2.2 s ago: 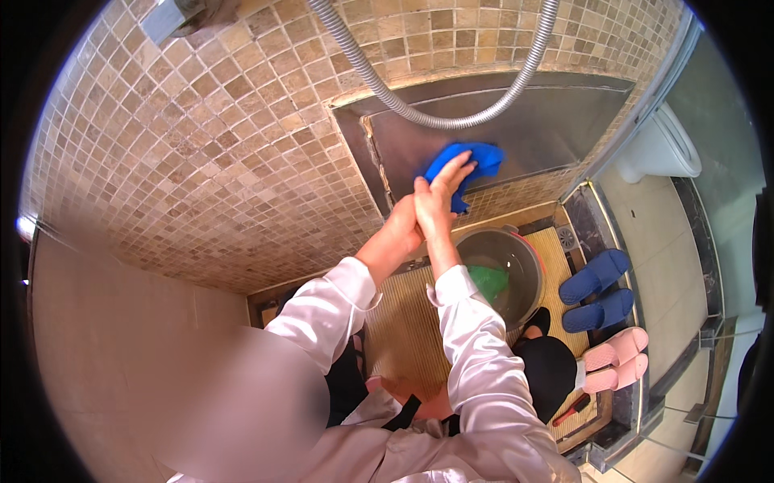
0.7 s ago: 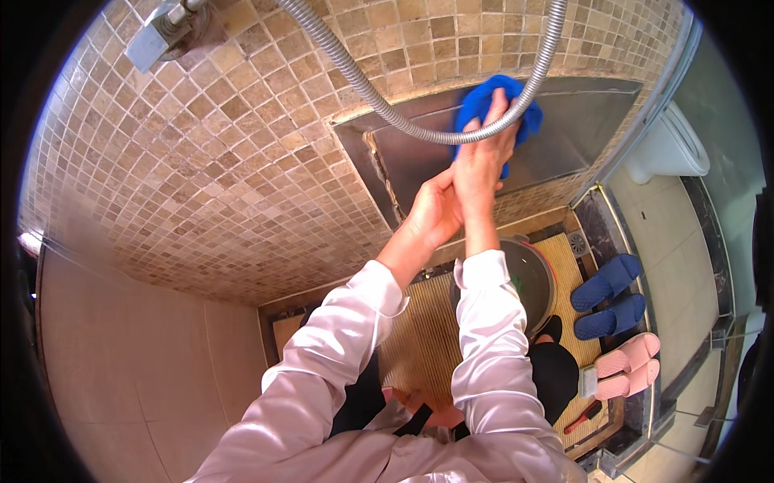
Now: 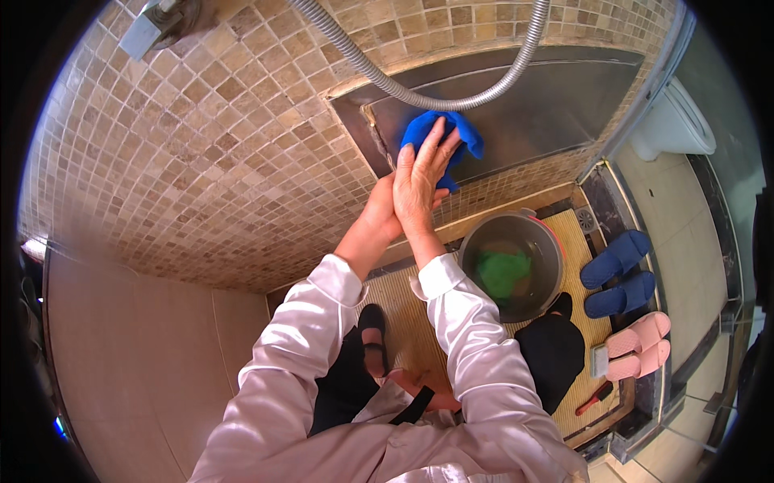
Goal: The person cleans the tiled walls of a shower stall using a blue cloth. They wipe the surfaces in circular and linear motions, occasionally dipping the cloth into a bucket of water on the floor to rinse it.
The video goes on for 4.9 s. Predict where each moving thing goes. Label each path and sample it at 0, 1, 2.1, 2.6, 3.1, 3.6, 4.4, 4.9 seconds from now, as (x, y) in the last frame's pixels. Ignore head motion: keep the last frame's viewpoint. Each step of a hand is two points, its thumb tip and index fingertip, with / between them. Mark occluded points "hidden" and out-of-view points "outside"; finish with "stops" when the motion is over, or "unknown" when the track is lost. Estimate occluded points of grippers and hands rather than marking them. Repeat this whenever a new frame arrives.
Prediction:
blue cloth: (440, 142) (465, 180) (446, 205) (407, 220) (450, 210) (405, 229) (371, 199) (386, 218)
left hand: (407, 160)/(433, 160) (433, 191)/(446, 193) (427, 220)/(427, 213) (388, 236)/(391, 232) (438, 217)/(430, 216) (391, 237)/(386, 238) (359, 210)/(357, 212) (375, 225)/(374, 233)
right hand: (408, 144)/(447, 121) (453, 168)/(481, 172) (436, 194)/(459, 196) (385, 233)/(416, 212) (441, 217)/(470, 202) (392, 234)/(417, 224) (364, 198)/(381, 199) (377, 218)/(397, 210)

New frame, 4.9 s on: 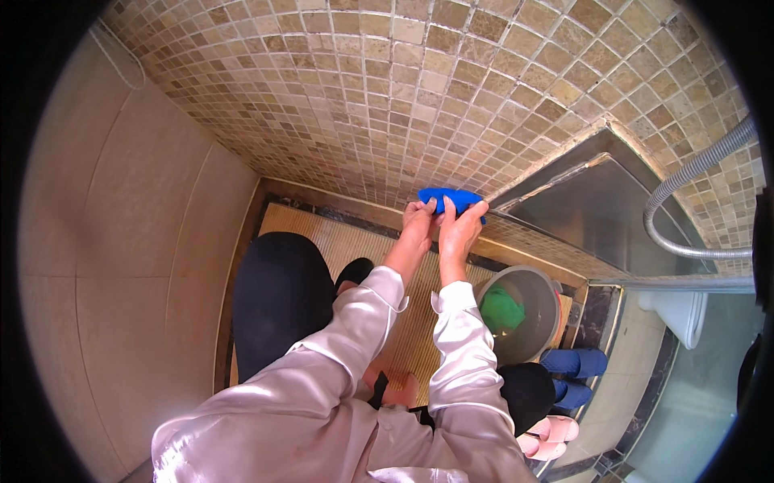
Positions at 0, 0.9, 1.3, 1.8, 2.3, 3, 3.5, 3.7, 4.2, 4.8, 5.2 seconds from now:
blue cloth: (452, 200) (539, 112) (484, 158) (477, 144) (421, 164) (426, 172) (357, 165) (369, 171) (347, 163) (355, 157) (406, 156)
left hand: (433, 196)/(425, 202) (503, 120)/(504, 130) (460, 167)/(456, 179) (457, 160)/(451, 164) (404, 170)/(404, 174) (404, 170)/(419, 170) (344, 161)/(350, 167) (369, 160)/(358, 173) (345, 150)/(338, 163) (362, 137)/(342, 154) (422, 140)/(388, 151)
right hand: (449, 197)/(472, 205) (526, 130)/(565, 104) (468, 171)/(467, 145) (451, 162)/(442, 134) (412, 188)/(391, 161) (417, 195)/(400, 171) (365, 190)/(354, 172) (383, 192)/(376, 171) (361, 182)/(353, 162) (374, 179)/(373, 152) (429, 173)/(434, 151)

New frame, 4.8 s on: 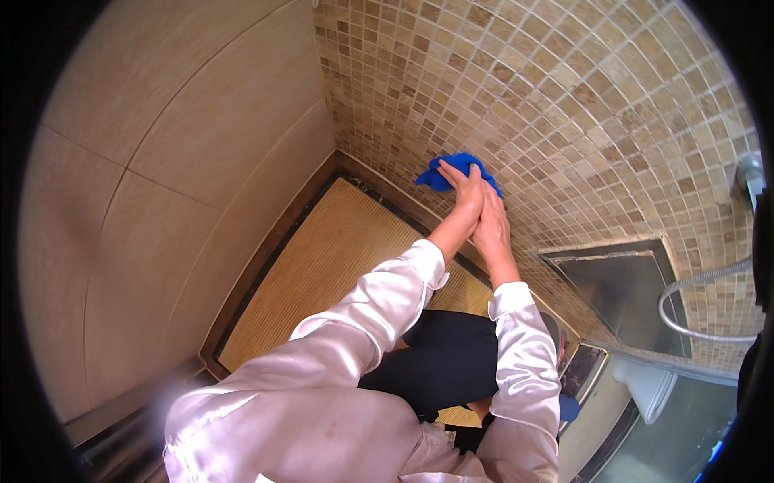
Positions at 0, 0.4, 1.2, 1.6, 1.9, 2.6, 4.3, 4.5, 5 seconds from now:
blue cloth: (458, 173) (505, 191) (466, 138) (545, 189) (576, 217) (552, 146) (607, 143) (580, 116) (550, 105)
left hand: (472, 159)/(440, 163) (524, 185)/(484, 179) (458, 138)/(451, 133) (550, 200)/(521, 175) (587, 237)/(559, 204) (525, 170)/(512, 143) (565, 166)/(554, 132) (540, 141)/(528, 110) (546, 148)/(530, 108)
right hand: (473, 200)/(478, 176) (523, 214)/(528, 197) (463, 161)/(469, 129) (538, 202)/(560, 182) (576, 227)/(602, 216) (533, 170)/(555, 139) (567, 135)/(590, 108) (540, 112)/(555, 79) (518, 125)/(522, 91)

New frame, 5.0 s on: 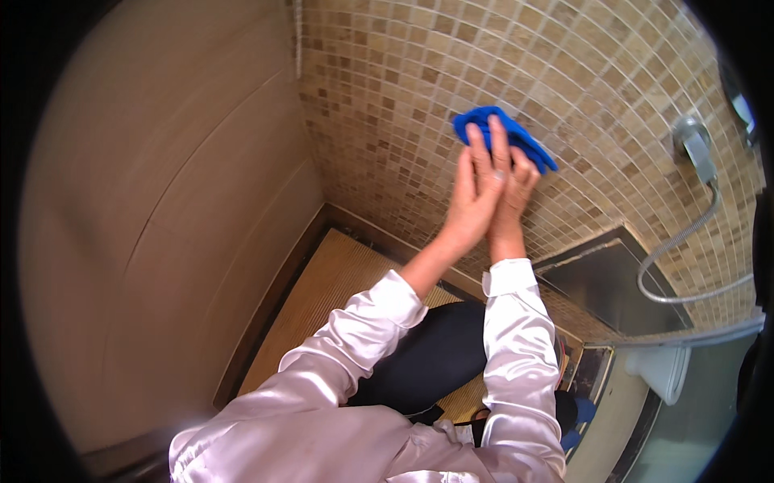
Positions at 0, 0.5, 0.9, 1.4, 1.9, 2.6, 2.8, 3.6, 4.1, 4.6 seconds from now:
blue cloth: (501, 136) (446, 142) (447, 158) (476, 191) (430, 173) (444, 198) (457, 205) (441, 194) (487, 141) (445, 152)
left hand: (502, 174)/(485, 142) (441, 166)/(417, 151) (453, 177)/(435, 163) (474, 205)/(447, 179) (418, 183)/(407, 173) (439, 208)/(419, 196) (448, 213)/(432, 204) (433, 199)/(417, 192) (475, 170)/(456, 135) (430, 178)/(412, 149)
right hand: (477, 159)/(475, 130) (426, 172)/(408, 141) (452, 195)/(441, 173) (467, 221)/(460, 195) (423, 187)/(420, 156) (446, 220)/(437, 206) (458, 227)/(451, 211) (436, 209)/(432, 188) (473, 169)/(482, 133) (437, 175)/(432, 145)

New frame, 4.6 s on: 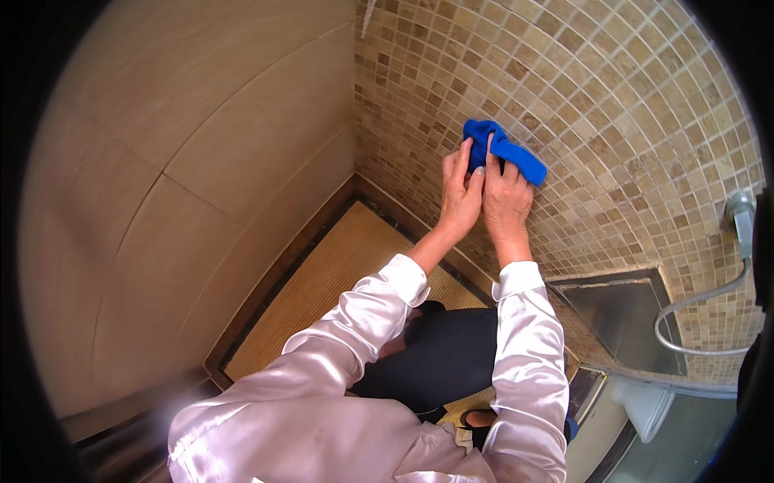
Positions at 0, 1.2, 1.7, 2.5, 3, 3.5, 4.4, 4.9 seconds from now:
blue cloth: (502, 150) (433, 98) (411, 102) (386, 95) (423, 133) (427, 158) (426, 173) (433, 185)
left hand: (481, 172)/(467, 138) (428, 135)/(409, 96) (412, 133)/(394, 99) (393, 119)/(360, 87) (428, 156)/(408, 125) (436, 175)/(420, 153) (437, 192)/(423, 175) (445, 203)/(428, 184)
right hand: (488, 171)/(491, 140) (438, 127)/(420, 94) (422, 135)/(406, 107) (400, 126)/(380, 101) (438, 166)/(420, 140) (437, 187)/(426, 164) (440, 201)/(424, 179) (446, 213)/(434, 191)

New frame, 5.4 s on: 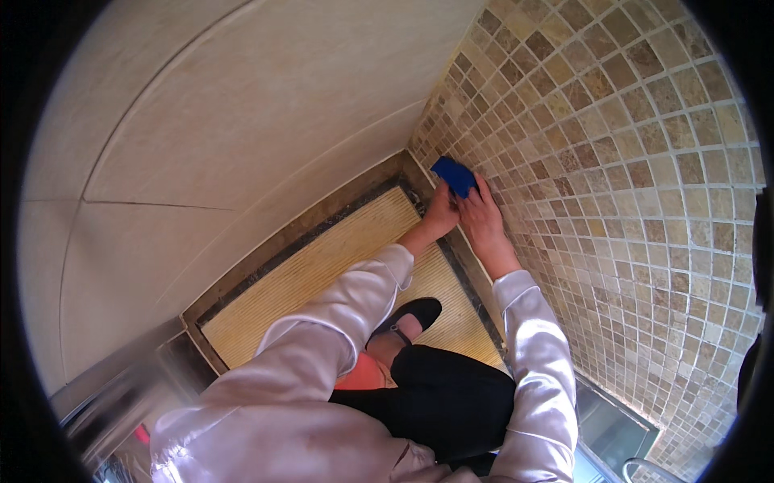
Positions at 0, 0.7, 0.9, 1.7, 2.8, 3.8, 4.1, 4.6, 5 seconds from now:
blue cloth: (453, 175) (494, 251) (502, 272) (476, 247) (426, 209) (492, 318) (499, 348) (514, 374) (521, 420)
left hand: (463, 203)/(458, 180) (501, 275)/(494, 245) (509, 296)/(502, 266) (459, 241)/(458, 226) (431, 242)/(426, 212) (451, 307)/(466, 301) (446, 311)/(456, 307) (533, 373)/(540, 365) (512, 418)/(520, 410)
right hand: (468, 216)/(463, 196) (500, 288)/(500, 268) (505, 304)/(506, 287) (471, 268)/(475, 252) (456, 308)/(463, 298) (478, 318)/(484, 304) (495, 343)/(505, 335) (520, 375)/(532, 368) (531, 433)/(541, 426)

